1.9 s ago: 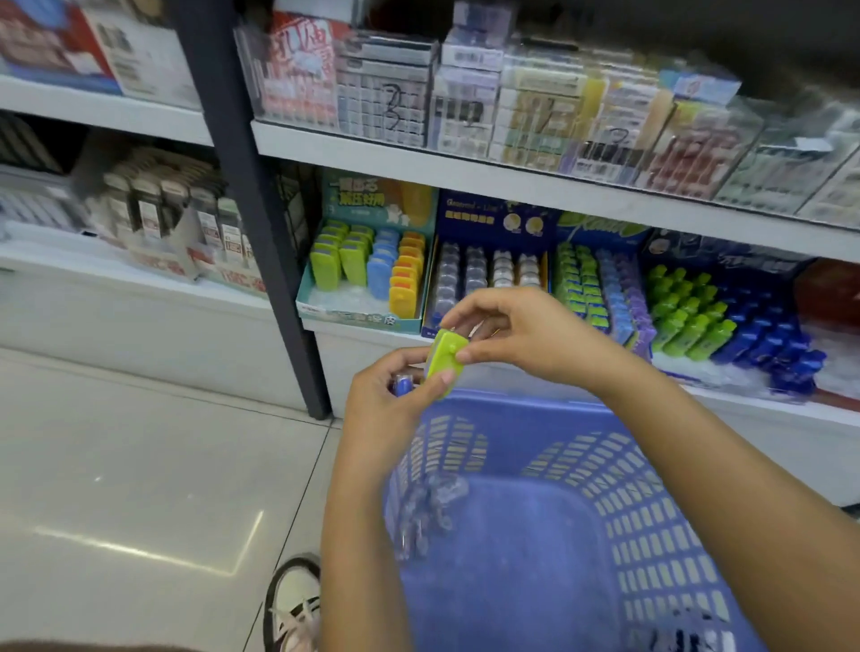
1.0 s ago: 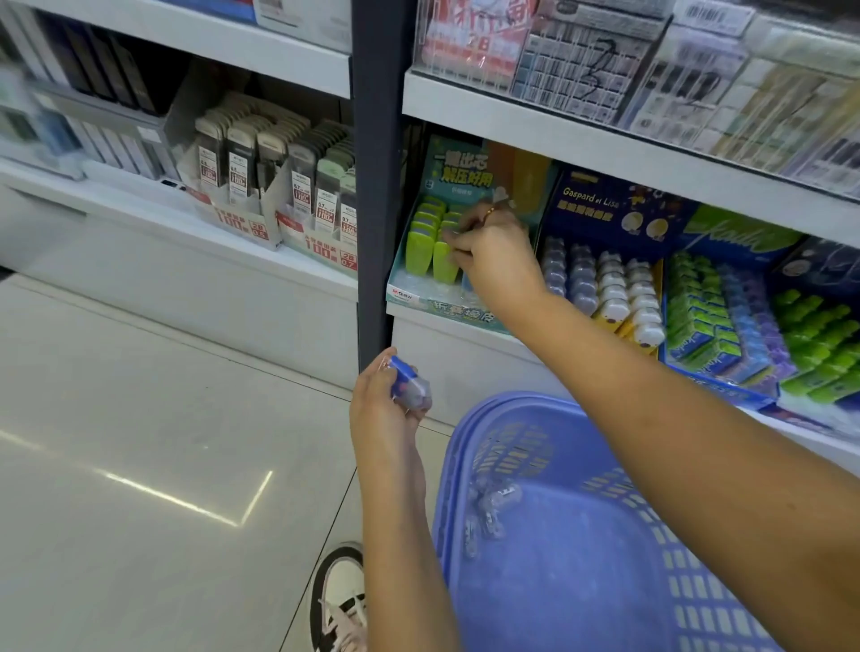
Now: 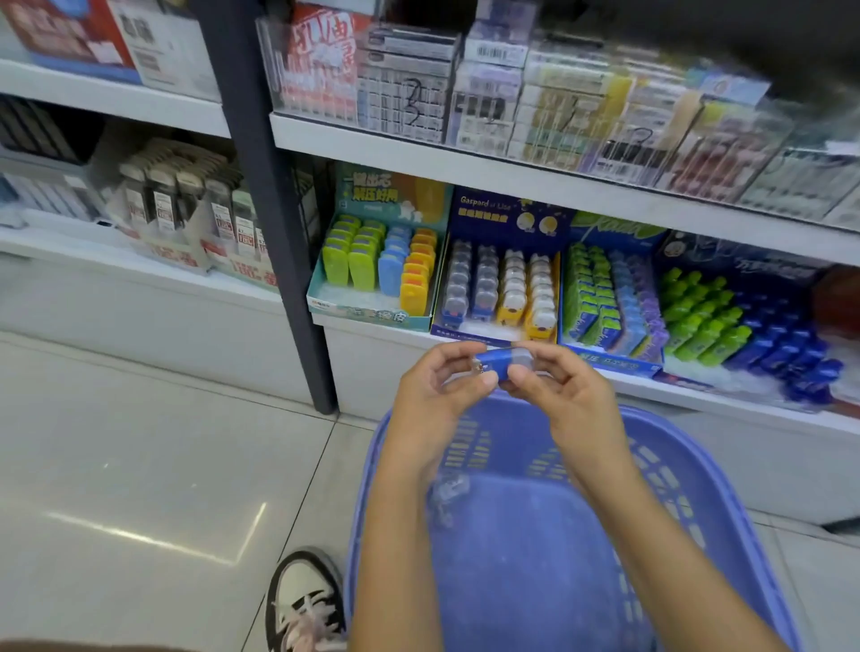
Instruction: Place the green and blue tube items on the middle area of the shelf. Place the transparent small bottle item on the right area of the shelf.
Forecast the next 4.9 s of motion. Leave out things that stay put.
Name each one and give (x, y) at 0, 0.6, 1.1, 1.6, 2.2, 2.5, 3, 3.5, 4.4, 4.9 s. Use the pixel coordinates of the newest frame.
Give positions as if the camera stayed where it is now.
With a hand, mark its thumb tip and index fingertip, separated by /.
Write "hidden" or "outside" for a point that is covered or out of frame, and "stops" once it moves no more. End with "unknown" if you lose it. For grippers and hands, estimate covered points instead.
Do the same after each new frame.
blue tube item with clear cap: (501, 362) (488, 308) stops
small transparent bottle: hidden hidden hidden hidden (504, 473) (569, 450) outside (836, 316) (813, 322) (826, 324)
small transparent bottle: hidden hidden hidden hidden (456, 537) (463, 546) (770, 397) (782, 390) (800, 386) outside
left hand: (494, 377)/(486, 349) (469, 363)/(457, 318) (466, 405)/(471, 391) (433, 527)/(412, 516) (457, 525)/(436, 544) (471, 534)/(459, 536) (756, 369)/(778, 396) (782, 361)/(792, 386) (795, 369)/(820, 391) outside
right hand: (510, 370)/(513, 347) (488, 309)/(493, 294) (489, 341)/(490, 330) (462, 490)/(449, 475) (503, 486)/(501, 457) (570, 458)/(563, 425) outside (816, 322)/(834, 309) (824, 324)/(821, 313) outside

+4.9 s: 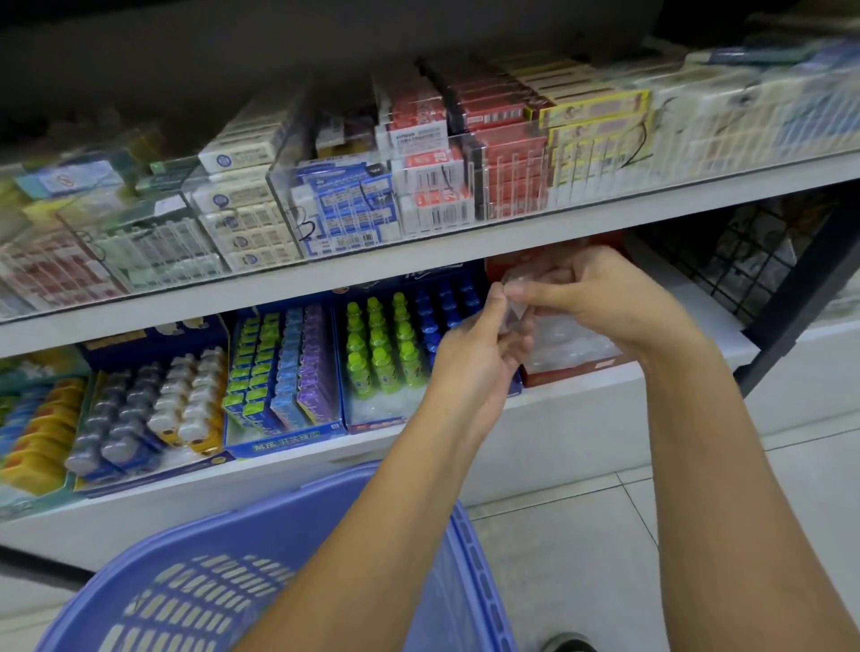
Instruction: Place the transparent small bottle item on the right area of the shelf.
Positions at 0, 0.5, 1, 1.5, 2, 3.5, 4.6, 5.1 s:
small transparent bottle: (515, 298) (562, 276) (545, 287) stops
small transparent bottle: hidden hidden hidden hidden outside (575, 280) stops
small transparent bottle: hidden hidden hidden hidden hidden (410, 387) (529, 319) (618, 270)
left hand: (500, 287)/(524, 293) (554, 408)/(564, 341) (559, 403)/(568, 349) (244, 626)/(247, 645) outside/(233, 629) (437, 385)/(431, 369) (538, 337)/(522, 326) (593, 394)/(568, 337)
right hand: (504, 290)/(506, 288) (555, 274)/(565, 269) (549, 285)/(552, 281) (287, 589)/(308, 574) outside (565, 264)/(578, 262) (554, 254)/(563, 267) (616, 273)/(627, 248)

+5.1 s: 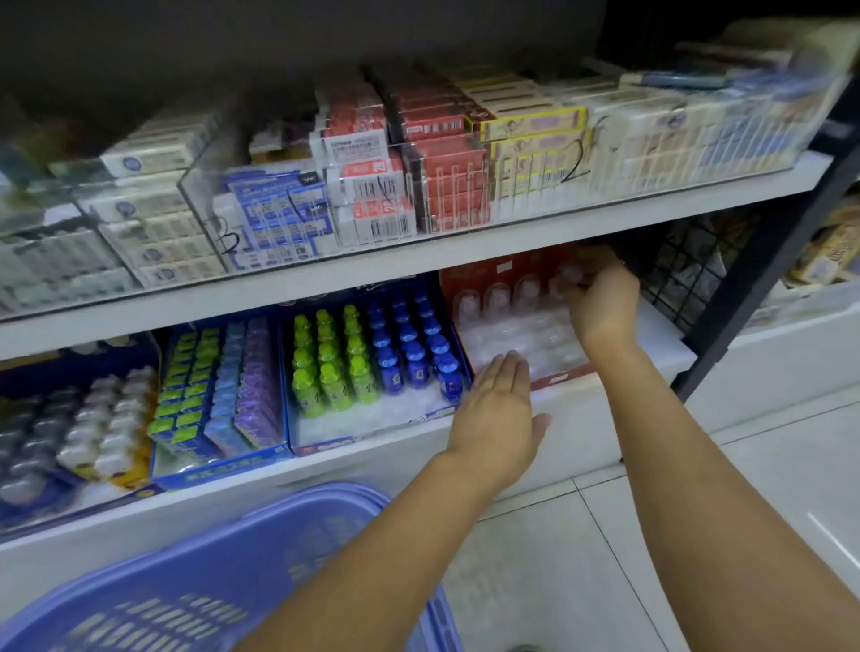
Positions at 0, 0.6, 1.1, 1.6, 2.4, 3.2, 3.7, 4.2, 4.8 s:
small transparent bottle: hidden hidden hidden outside outside (479, 349) (517, 301) (511, 320) (514, 317)
small transparent bottle: hidden hidden hidden outside outside (257, 473) (364, 412) (448, 329) (486, 322)
left hand: (545, 404)/(521, 347) (541, 397)/(519, 346) (375, 465)/(374, 502) outside outside (302, 472)/(293, 471) (386, 415)/(366, 395) (468, 332)/(448, 303) (482, 328)/(476, 309)
right hand: (565, 283)/(575, 259) (568, 280)/(565, 286) (384, 394)/(421, 400) outside/(248, 643) outside/(235, 643) (477, 345)/(479, 321) (524, 308)/(512, 280) (517, 339)/(512, 294) (525, 336)/(526, 313)

